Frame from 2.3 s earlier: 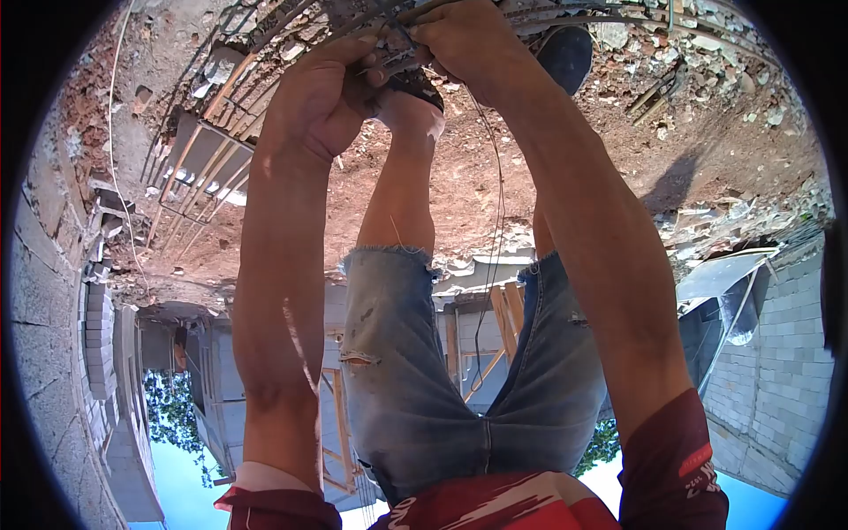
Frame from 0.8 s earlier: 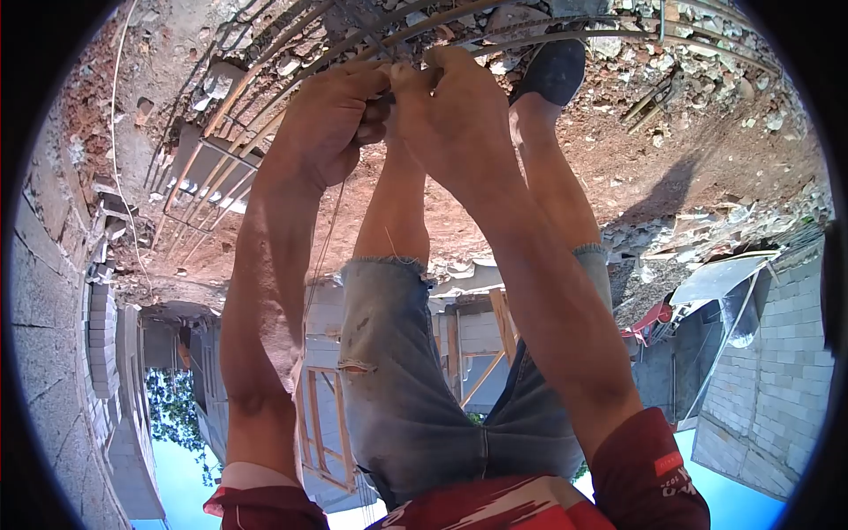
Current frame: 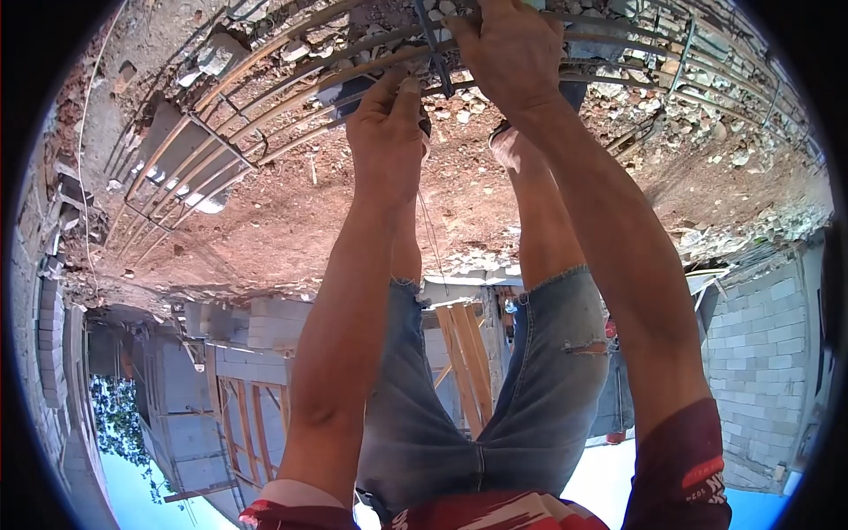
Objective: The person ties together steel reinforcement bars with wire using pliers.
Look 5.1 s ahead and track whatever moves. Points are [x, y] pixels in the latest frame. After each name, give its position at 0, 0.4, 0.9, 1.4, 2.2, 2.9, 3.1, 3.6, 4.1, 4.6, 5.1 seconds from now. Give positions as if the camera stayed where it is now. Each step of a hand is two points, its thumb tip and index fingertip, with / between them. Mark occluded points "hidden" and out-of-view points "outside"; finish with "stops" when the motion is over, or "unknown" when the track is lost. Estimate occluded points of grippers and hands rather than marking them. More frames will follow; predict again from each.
long-handled steel pliers: [636, 134] [636, 134] [636, 134] [636, 134] [636, 134] [636, 134] [636, 134] [636, 134] [636, 134] [618, 128] [734, 198]
thin tie wire: [423, 199] [421, 189] [434, 175] [397, 183] [357, 156] [436, 209] [458, 225] [433, 236] [446, 231] [459, 226] [472, 221]
left hand: [411, 86]/[419, 76] [415, 80]/[421, 58] [412, 79]/[415, 57] [421, 73]/[411, 41] [421, 46]/[418, 57] [464, 116]/[462, 92] [492, 88]/[484, 81] [451, 109]/[439, 100] [467, 129]/[436, 100] [465, 97]/[438, 87] [412, 50]/[426, 60]
right hand: [460, 8]/[473, 18] [423, 59]/[439, 41] [425, 36]/[437, 43] [428, 34]/[436, 40] [412, 77]/[407, 96] [430, 36]/[449, 58] [482, 21]/[496, 43] [623, 150]/[627, 159] [613, 138]/[620, 152] [624, 113]/[631, 124] [726, 210]/[719, 202]

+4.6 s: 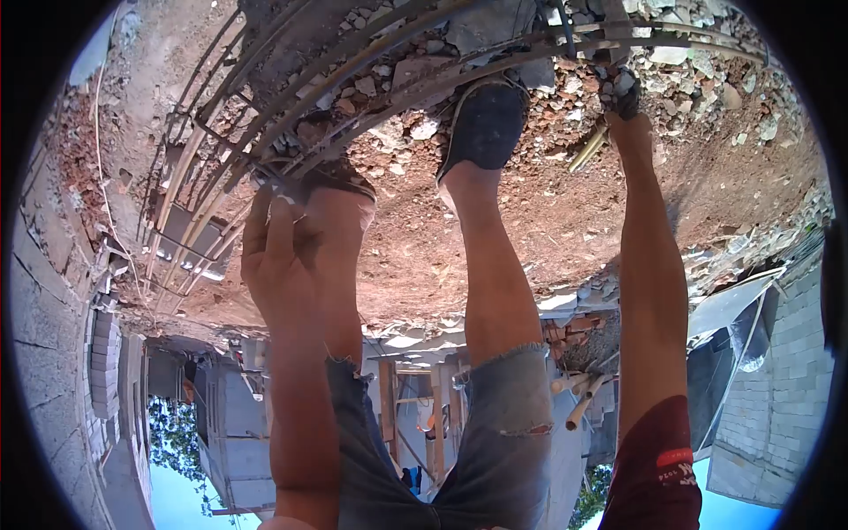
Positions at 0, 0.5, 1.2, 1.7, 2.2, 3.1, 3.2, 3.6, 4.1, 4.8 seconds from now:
long-handled steel pliers: [599, 131] [757, 198] [626, 510] [240, 217] [201, 238] [230, 223] [233, 223] [186, 281] [295, 204] [217, 210]
thin tie wire: [329, 317] [336, 313] [231, 295] hidden hidden [254, 442] [240, 443] [189, 445] hidden hidden
left hand: [276, 203]/[280, 186] [227, 176]/[259, 168] [276, 290]/[286, 167] [266, 179]/[315, 199] [229, 185]/[274, 215] [237, 168]/[294, 160] [229, 166]/[281, 156] [209, 175]/[222, 179] [271, 164]/[332, 181] [199, 163]/[238, 142]
right hand: [604, 109]/[620, 121] [749, 220]/[739, 207] unknown

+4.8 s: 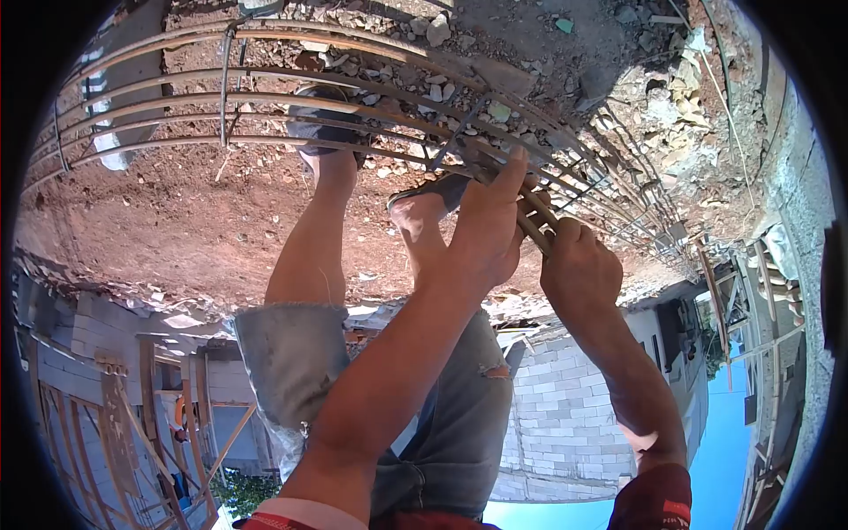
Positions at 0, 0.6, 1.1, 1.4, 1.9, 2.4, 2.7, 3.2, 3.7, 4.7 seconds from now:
long-handled steel pliers: [522, 208] [481, 226] [485, 230] [466, 230] [464, 231] [477, 238] [473, 236] [473, 222] [471, 227] [483, 215]
left hand: [514, 156]/[520, 171] [486, 169]/[491, 205] [480, 167]/[501, 202] [452, 166]/[494, 200] [447, 158]/[488, 177] [467, 165]/[495, 182] [476, 176]/[487, 188] [469, 173]/[478, 191] [473, 172]/[498, 196] [474, 168]/[499, 186]
right hand: [546, 250]/[561, 242] [468, 285]/[492, 271] [473, 280]/[483, 274] [461, 289]/[480, 275] [471, 280]/[459, 273] [498, 265]/[471, 281] [496, 261]/[468, 270] [471, 256]/[479, 261] [473, 269]/[491, 256] [499, 257]/[510, 246]

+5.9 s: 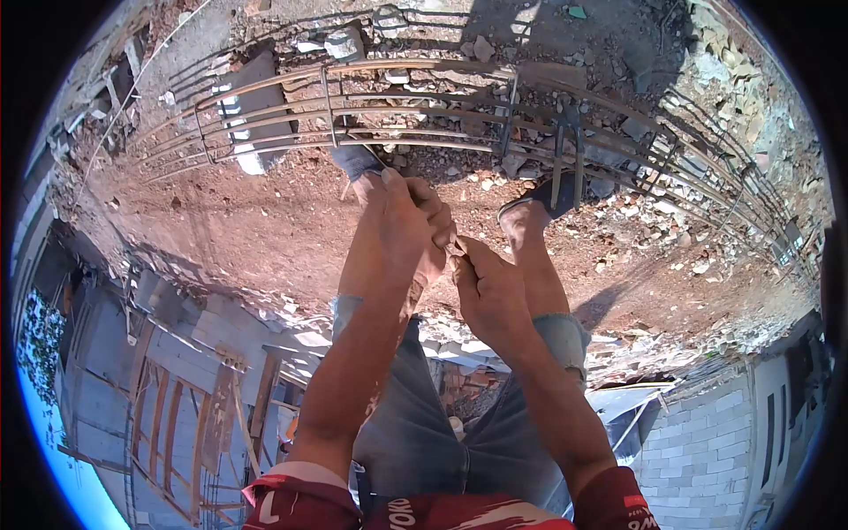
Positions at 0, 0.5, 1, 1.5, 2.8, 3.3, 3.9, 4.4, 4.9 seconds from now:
thin tie wire: [449, 244] [362, 145] [347, 123] [338, 132] [331, 131] [333, 129] [351, 159] [353, 159] [334, 129]
left hand: [403, 169]/[426, 189] [301, 99]/[300, 92] [319, 106]/[315, 105] [328, 132]/[337, 136] [325, 122]/[330, 127] [318, 123]/[325, 124] [324, 122]/[327, 116] [322, 125]/[328, 111] [329, 127]/[336, 113]
right hand: [461, 268]/[458, 251] [385, 157]/[384, 150] [360, 134]/[353, 123] [344, 136]/[344, 140] [339, 127]/[337, 137] [356, 100]/[362, 90] [342, 116]/[340, 100] [337, 123]/[347, 103] [333, 111]/[349, 103]

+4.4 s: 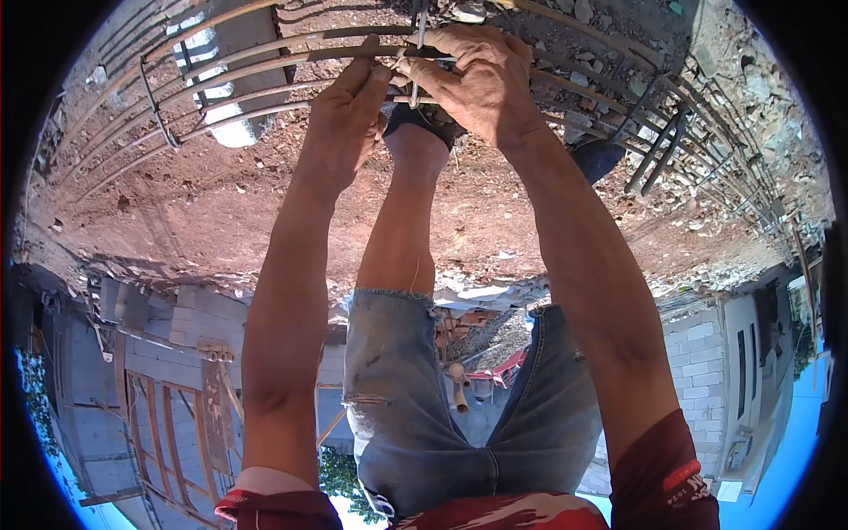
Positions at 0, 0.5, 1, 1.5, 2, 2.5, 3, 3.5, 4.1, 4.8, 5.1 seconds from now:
long-handled steel pliers: [661, 150] [661, 150] [661, 150] [661, 150] [661, 150] [662, 134] [555, 178] [506, 154] [509, 140] [503, 147] [502, 145]
thin tie wire: [437, 126] [399, 78] [406, 91] [355, 173] [386, 139] [420, 106] [446, 85] hidden hidden hidden hidden
left hand: [392, 70]/[386, 48] [394, 74]/[392, 53] [406, 64]/[395, 69] [395, 67]/[395, 84] [476, 102]/[472, 93] [423, 110]/[420, 121] [450, 83]/[466, 101] [496, 81]/[487, 84] [476, 56]/[481, 69] [463, 40]/[487, 84] [449, 46]/[491, 77]
right hand: [411, 70]/[423, 41] [412, 52]/[425, 41] [412, 114]/[430, 93] [433, 76]/[438, 62] [572, 59]/[593, 48] [638, 146]/[661, 159] [565, 208]/[544, 196] [506, 164]/[504, 189] [498, 144]/[506, 178] [497, 202]/[520, 199] [498, 203]/[520, 213]

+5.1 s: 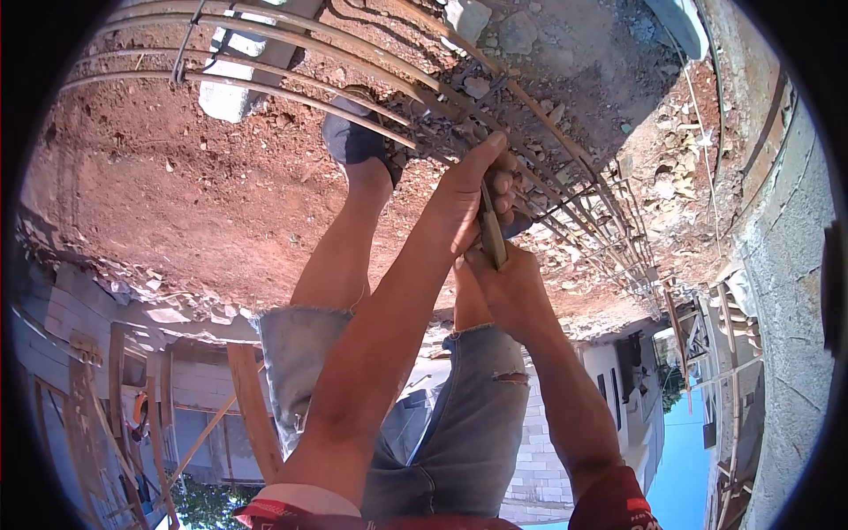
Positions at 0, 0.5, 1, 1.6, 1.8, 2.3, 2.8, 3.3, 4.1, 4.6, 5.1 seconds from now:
long-handled steel pliers: [488, 216] [509, 235] [508, 223] [506, 202] [513, 202] [510, 208] [501, 233] [514, 421] [541, 525] [532, 495] [572, 449]
left hand: [494, 134]/[506, 168] [496, 147]/[519, 166] [487, 141]/[511, 182] [468, 134]/[516, 170] [495, 132]/[508, 165] [475, 125]/[495, 158] [499, 144]/[504, 205] [537, 417]/[523, 416] [548, 527]/[551, 515] [539, 487]/[541, 475] [562, 447]/[561, 443]
right hand: [469, 258]/[477, 267] [513, 259]/[493, 259] [510, 268]/[516, 259] [506, 259]/[512, 243] [502, 256]/[520, 245] [506, 262]/[530, 240] [455, 301]/[498, 254] [501, 429]/[496, 408] [564, 496]/[560, 496] [531, 481]/[532, 477] [563, 444]/[563, 441]

